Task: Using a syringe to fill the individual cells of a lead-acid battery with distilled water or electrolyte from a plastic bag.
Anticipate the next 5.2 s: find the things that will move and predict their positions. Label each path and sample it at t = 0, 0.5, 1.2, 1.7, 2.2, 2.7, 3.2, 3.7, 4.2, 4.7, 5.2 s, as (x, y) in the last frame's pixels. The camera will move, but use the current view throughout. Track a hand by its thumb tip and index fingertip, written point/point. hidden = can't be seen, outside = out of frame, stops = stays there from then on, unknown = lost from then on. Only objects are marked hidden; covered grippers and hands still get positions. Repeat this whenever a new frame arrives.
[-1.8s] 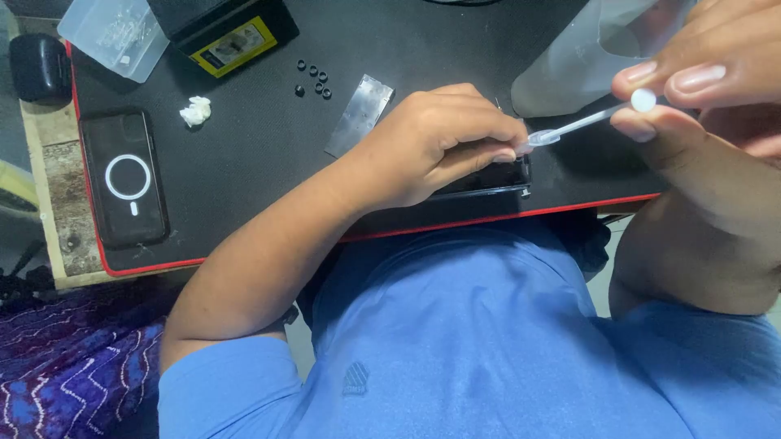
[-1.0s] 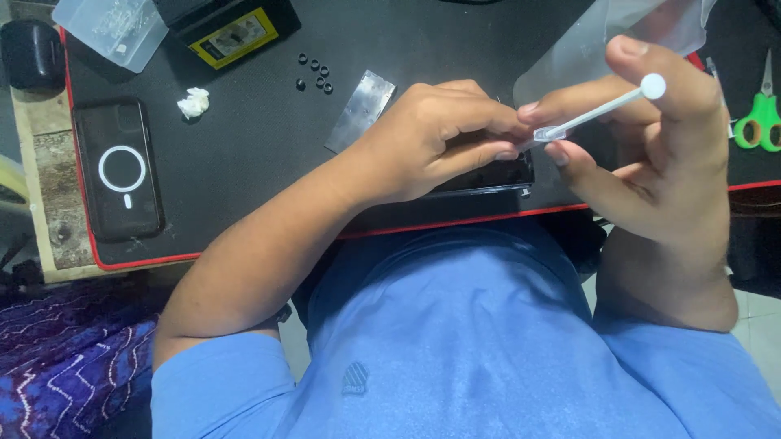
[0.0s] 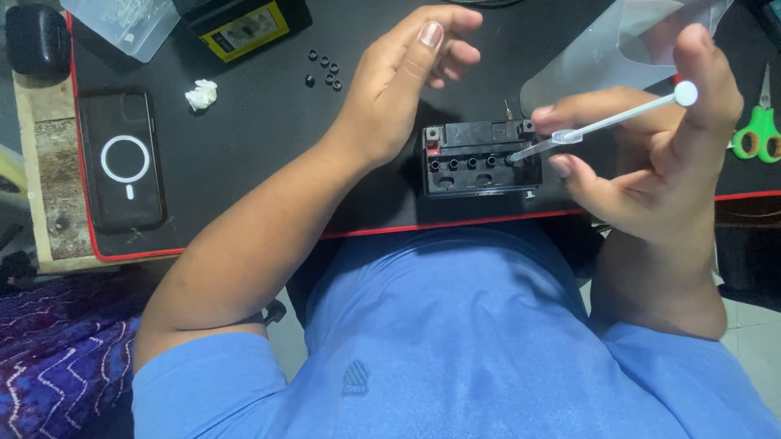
syringe with translucent plunger: hidden hidden (538, 175) (548, 173) (624, 160) (608, 138) (595, 141) (582, 150) (578, 151) (576, 150) (568, 146)
left hand: (433, 34)/(477, 23) (415, 20)/(444, 28) (432, 29)/(456, 34) (436, 36)/(461, 39) (444, 44)/(468, 50) (453, 50)/(475, 55) (500, 131)/(527, 86) (525, 197)/(579, 79) (528, 185)/(595, 62) (544, 168)/(598, 66) (537, 160)/(595, 66)
right hand: (548, 157)/(694, 37) (558, 183)/(543, 175) (554, 207)/(548, 201) (561, 206)/(559, 196) (647, 154)/(677, 156) (621, 129)/(684, 117) (614, 118)/(643, 122) (598, 142)/(615, 144) (595, 141)/(607, 148) (590, 143)/(604, 146) (587, 138)/(597, 139)

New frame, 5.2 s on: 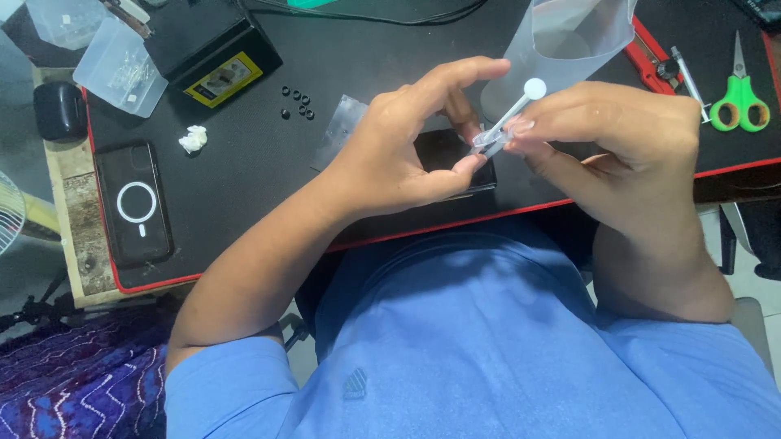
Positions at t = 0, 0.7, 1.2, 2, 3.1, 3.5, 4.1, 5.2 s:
syringe with translucent plunger: (495, 145) (502, 143) (502, 140) (511, 136) stops
left hand: (476, 161)/(500, 71) (505, 154)/(517, 68) (499, 153)/(517, 74) (504, 151)/(515, 85) (502, 153)/(514, 96) (504, 152)/(513, 96) (501, 151)/(512, 95) (491, 156)/(506, 90)
right hand: (510, 137)/(516, 136) (517, 132)/(518, 135) (517, 122)/(523, 129) (539, 106)/(611, 102) (570, 100)/(647, 92) (571, 99)/(649, 92) (557, 100)/(623, 86) (525, 167)/(540, 140)

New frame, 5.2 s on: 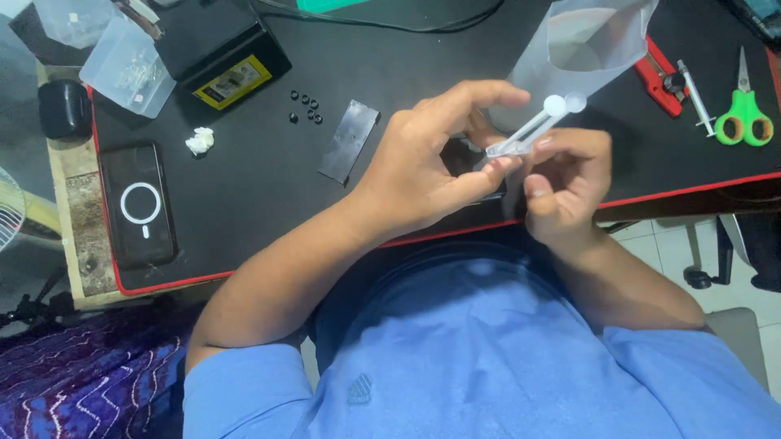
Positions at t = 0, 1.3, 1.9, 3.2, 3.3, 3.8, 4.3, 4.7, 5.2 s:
left hand: (503, 167)/(521, 103) (429, 184)/(433, 29) (359, 84)/(329, 110) (355, 89)/(322, 117) (356, 93)/(321, 122) (373, 99)/(339, 130) (377, 104)/(347, 134) (380, 105)/(350, 134) (372, 102)/(342, 131)
right hand: (536, 178)/(550, 151) (529, 166)/(539, 145) (504, 163)/(505, 135) (513, 166)/(508, 135) (513, 165)/(507, 134) (513, 158)/(508, 126) (511, 163)/(508, 130) (517, 164)/(511, 130) (527, 165)/(511, 127)

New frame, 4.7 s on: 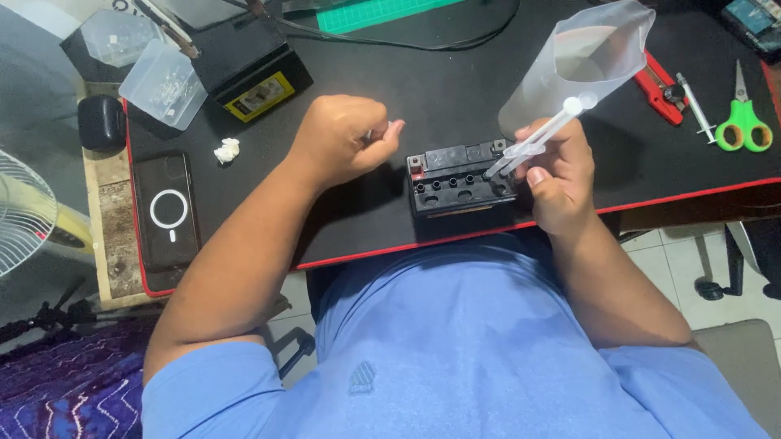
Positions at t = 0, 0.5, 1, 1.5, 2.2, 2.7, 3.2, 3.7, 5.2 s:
left hand: (398, 116)/(370, 143) (391, 114)/(362, 140) (396, 106)/(373, 140) (437, 166)/(446, 128) (454, 180)/(456, 135) (436, 148)/(446, 136) (440, 147)/(447, 142) stops
right hand: (528, 169)/(521, 138) (537, 171)/(521, 135) (536, 176)/(524, 140) (532, 176)/(523, 143) (527, 178)/(517, 143) (527, 174)/(517, 140) (524, 167)/(513, 139) (522, 165)/(508, 145) (542, 165)/(525, 170)

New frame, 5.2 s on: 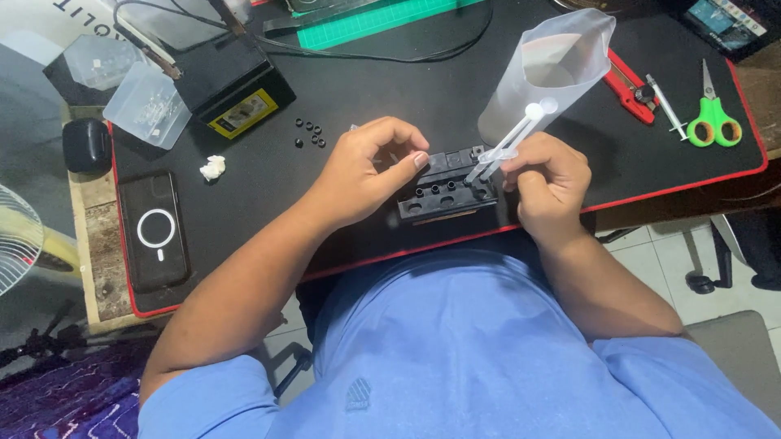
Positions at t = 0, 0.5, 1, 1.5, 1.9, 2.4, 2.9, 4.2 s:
left hand: (421, 156)/(426, 151) (422, 158)/(427, 151) (422, 158)/(424, 156) (423, 159)/(424, 154) (422, 160)/(424, 155) (422, 158)/(423, 154) (420, 154)/(422, 133) (408, 142)/(420, 123)
right hand: (521, 166)/(504, 172) (536, 162)/(532, 156) (516, 172)/(600, 63) (500, 169)/(557, 78) (497, 170)/(549, 83) (495, 169)/(543, 82) (490, 178)/(538, 85) (498, 164)/(549, 86)

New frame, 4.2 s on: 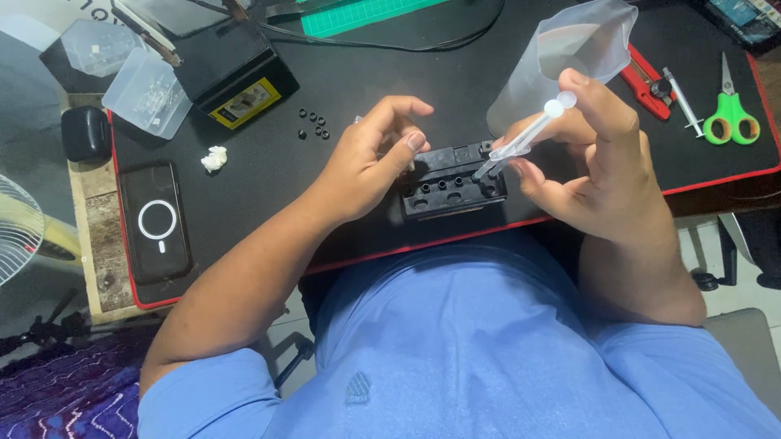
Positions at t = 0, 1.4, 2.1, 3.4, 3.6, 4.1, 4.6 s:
syringe with translucent plunger: (517, 150) (520, 150) (527, 146) (522, 152) (527, 149) (702, 43) (687, 9)
left hand: (416, 137)/(428, 117) (415, 137)/(429, 117) (414, 138)/(428, 119) (479, 180)/(493, 138) (480, 180)/(491, 136) (481, 181)/(486, 136) (479, 183)/(476, 131)
right hand: (508, 162)/(568, 81) (512, 164)/(576, 79) (511, 161)/(572, 67) (516, 162)/(561, 89) (517, 161)/(571, 83) (718, 37)/(719, 19) (668, 5)/(685, 14)

